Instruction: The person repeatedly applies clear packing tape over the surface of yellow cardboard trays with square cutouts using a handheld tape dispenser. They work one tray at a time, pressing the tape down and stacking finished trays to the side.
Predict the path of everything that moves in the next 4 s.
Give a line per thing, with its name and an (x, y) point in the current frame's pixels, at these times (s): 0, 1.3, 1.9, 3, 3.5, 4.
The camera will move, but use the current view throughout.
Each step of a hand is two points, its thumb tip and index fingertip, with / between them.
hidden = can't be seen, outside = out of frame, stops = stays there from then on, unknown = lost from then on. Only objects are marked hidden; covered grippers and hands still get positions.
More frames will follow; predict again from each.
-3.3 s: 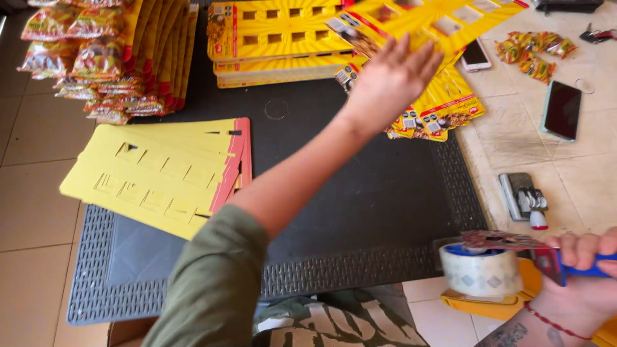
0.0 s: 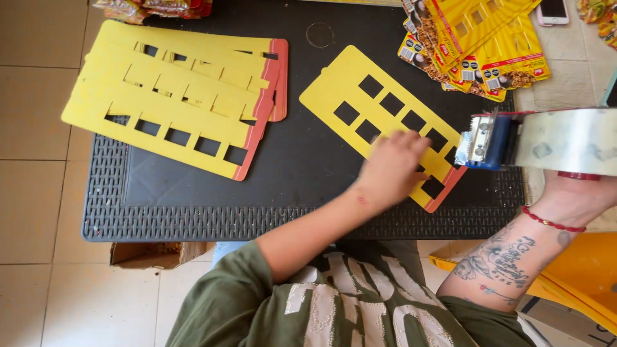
blue and red tape dispenser: (545, 143) (568, 166) (550, 150) (524, 146) (523, 141) (518, 140)
yellow cardboard tray with cutouts: (384, 125) (389, 147) (389, 147) (397, 140) (398, 141) (395, 132)
left hand: (426, 179)/(428, 144) (373, 116)/(384, 127) (337, 84)/(340, 91) (336, 95)/(333, 107) (333, 99)/(331, 90) (321, 97)/(314, 83)
right hand: outside/(610, 114) outside/(613, 151) outside/(610, 134) (591, 159)/(580, 159) (604, 162)/(584, 159) (594, 158)/(586, 162)

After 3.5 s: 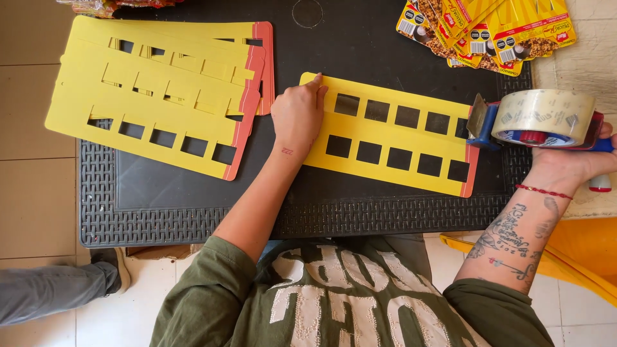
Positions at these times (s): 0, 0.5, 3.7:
blue and red tape dispenser: (535, 120) (529, 119) (583, 151)
left hand: (321, 87)/(319, 76) (307, 86)/(298, 71) (285, 126)/(283, 128)
right hand: outside/(604, 140) (616, 138)/(606, 143) outside

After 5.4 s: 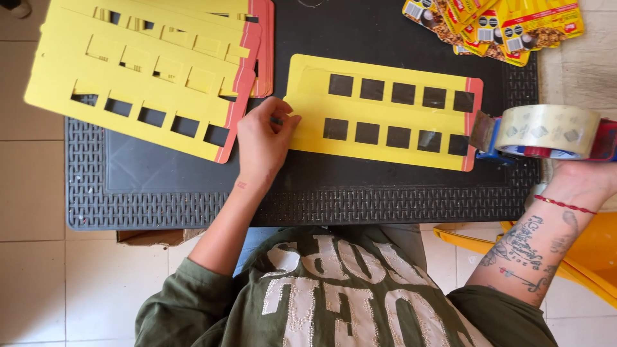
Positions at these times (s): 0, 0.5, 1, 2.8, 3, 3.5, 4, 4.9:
blue and red tape dispenser: (540, 135) (538, 132) (537, 130) hidden (552, 188) (535, 143) stops
yellow cardboard tray with cutouts: (383, 112) (383, 112) (383, 112) (383, 112) (382, 122) (387, 130) (399, 93) (394, 160)
left hand: (296, 119)/(290, 112) (298, 125)/(292, 114) (316, 126)/(290, 76) (432, 135)/(432, 82) (380, 121)/(369, 55) (368, 132)/(356, 65) (313, 127)/(306, 108) (290, 161)/(286, 137)

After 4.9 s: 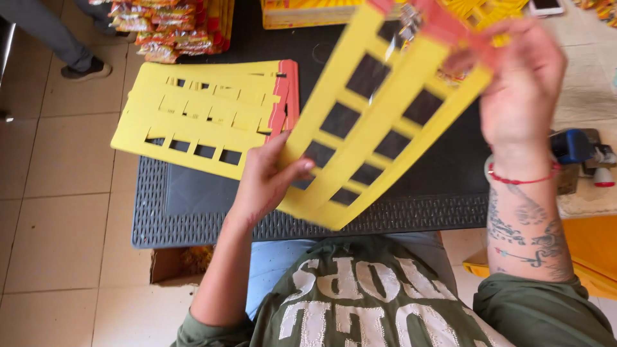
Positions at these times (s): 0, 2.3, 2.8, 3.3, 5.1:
yellow cardboard tray with cutouts: (381, 111) hidden outside (469, 10) (469, 10)
yellow cardboard tray with cutouts: (193, 132) (193, 132) (193, 132) (194, 124) (372, 159)
left hand: (314, 163)/(310, 146) (417, 22)/(398, 33) (448, 58)/(445, 73) (281, 148)/(247, 115) (392, 203)/(419, 170)

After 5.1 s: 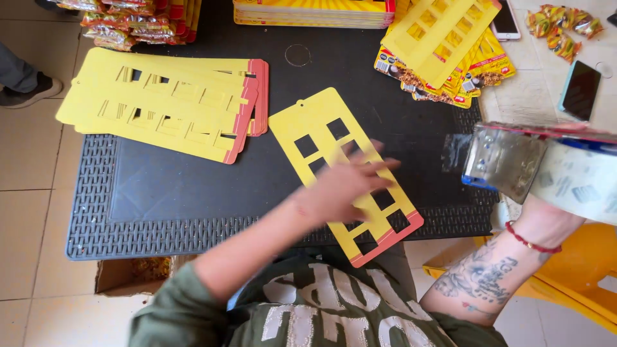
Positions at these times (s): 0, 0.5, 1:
left hand: (364, 220)/(391, 188) (382, 187)/(360, 154) (378, 147)/(384, 153)

